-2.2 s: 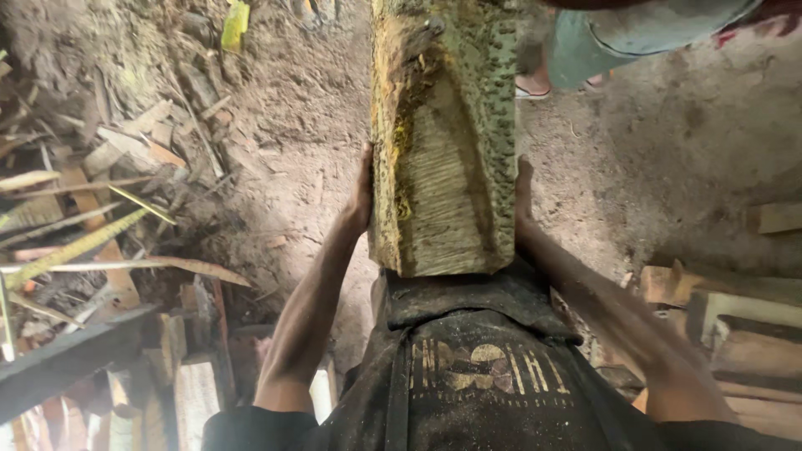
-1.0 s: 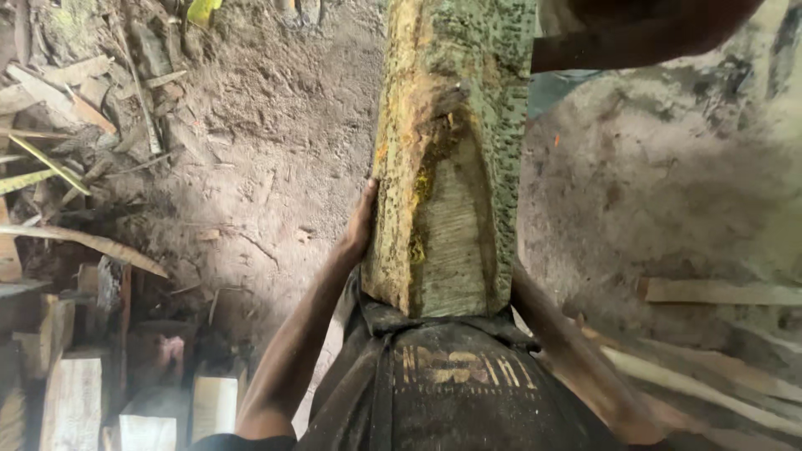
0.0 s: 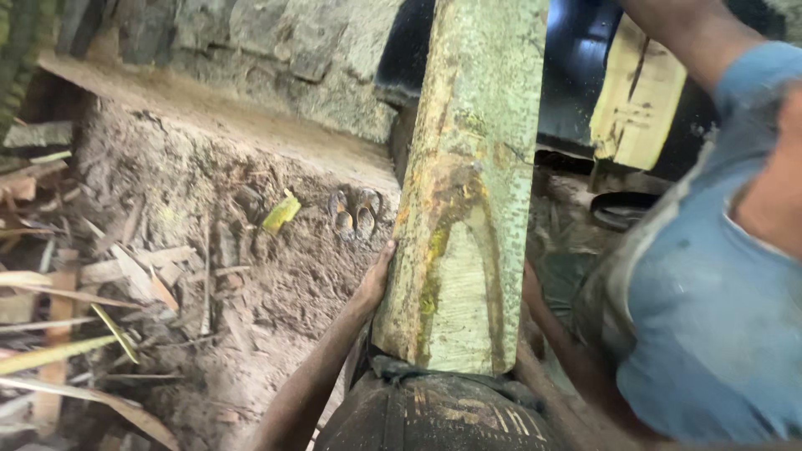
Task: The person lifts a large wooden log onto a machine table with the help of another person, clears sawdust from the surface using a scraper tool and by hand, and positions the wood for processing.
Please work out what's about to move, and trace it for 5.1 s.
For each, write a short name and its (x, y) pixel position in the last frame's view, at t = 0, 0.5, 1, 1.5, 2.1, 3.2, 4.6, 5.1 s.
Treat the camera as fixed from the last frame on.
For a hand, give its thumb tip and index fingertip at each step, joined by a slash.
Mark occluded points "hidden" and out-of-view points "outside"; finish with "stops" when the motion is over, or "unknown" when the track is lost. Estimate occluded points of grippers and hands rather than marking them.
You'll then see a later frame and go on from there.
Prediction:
large wooden log: (466, 182) outside outside outside stops
left hand: (390, 245)/(399, 246) (409, 140)/(413, 94) outside (477, 75)/(475, 46) (478, 62)/(458, 33) (515, 75)/(506, 58) (510, 81)/(503, 63) (523, 113)/(514, 87)
right hand: (505, 263)/(498, 254) (496, 122)/(533, 103) outside outside (592, 164)/(617, 143) (722, 133)/(763, 130) (687, 156)/(701, 155) (693, 148)/(705, 145)

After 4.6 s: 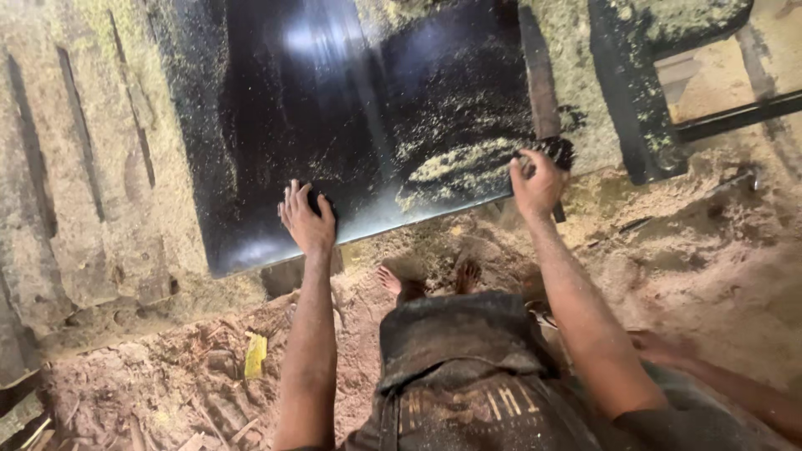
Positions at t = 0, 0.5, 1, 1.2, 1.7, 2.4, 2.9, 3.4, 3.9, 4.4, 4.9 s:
left hand: (322, 197)/(308, 185) (348, 220)/(328, 201) (324, 202)/(306, 190) (324, 202)/(306, 189) (329, 202)/(307, 188) (347, 207)/(321, 194) (345, 200)/(325, 194) (343, 201)/(324, 191) (352, 129)/(324, 109) (332, 51)/(288, 31) (323, 67)/(289, 33)
right hand: (513, 159)/(523, 150) (510, 154)/(518, 146) (383, 234)/(373, 206) (433, 197)/(435, 166) (466, 193)/(467, 174) (462, 194)/(465, 175) (459, 180)/(467, 160) (466, 163)/(468, 153) (439, 143)/(442, 135) (438, 131)/(442, 127) (434, 132)/(440, 129)

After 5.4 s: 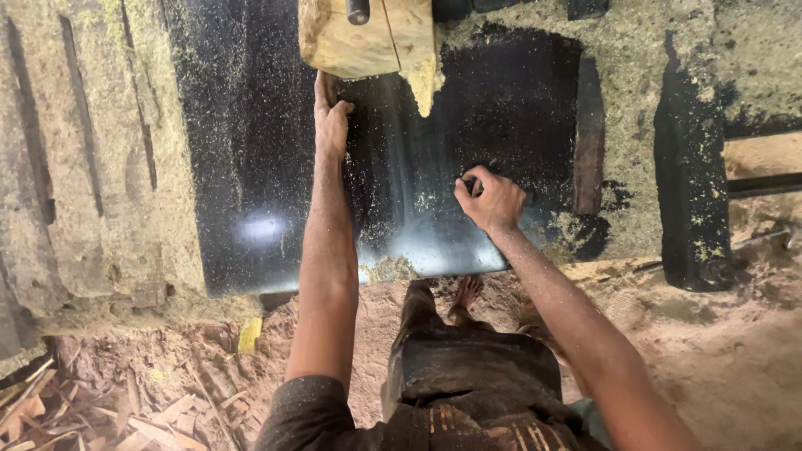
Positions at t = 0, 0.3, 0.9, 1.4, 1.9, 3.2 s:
large wooden log: (368, 36) (371, 52) (373, 67) (373, 54) (372, 64) (380, 120)
left hand: (346, 110)/(320, 64) (348, 126)/(322, 81) (353, 159)/(331, 114) (330, 145)/(337, 123) (308, 56)/(326, 68) (316, 135)/(325, 128)
right hand: (459, 184)/(467, 179) (459, 184)/(467, 178) (462, 180)/(469, 177) (465, 135)/(464, 136) (439, 46)/(418, 48) (442, 138)/(442, 107)

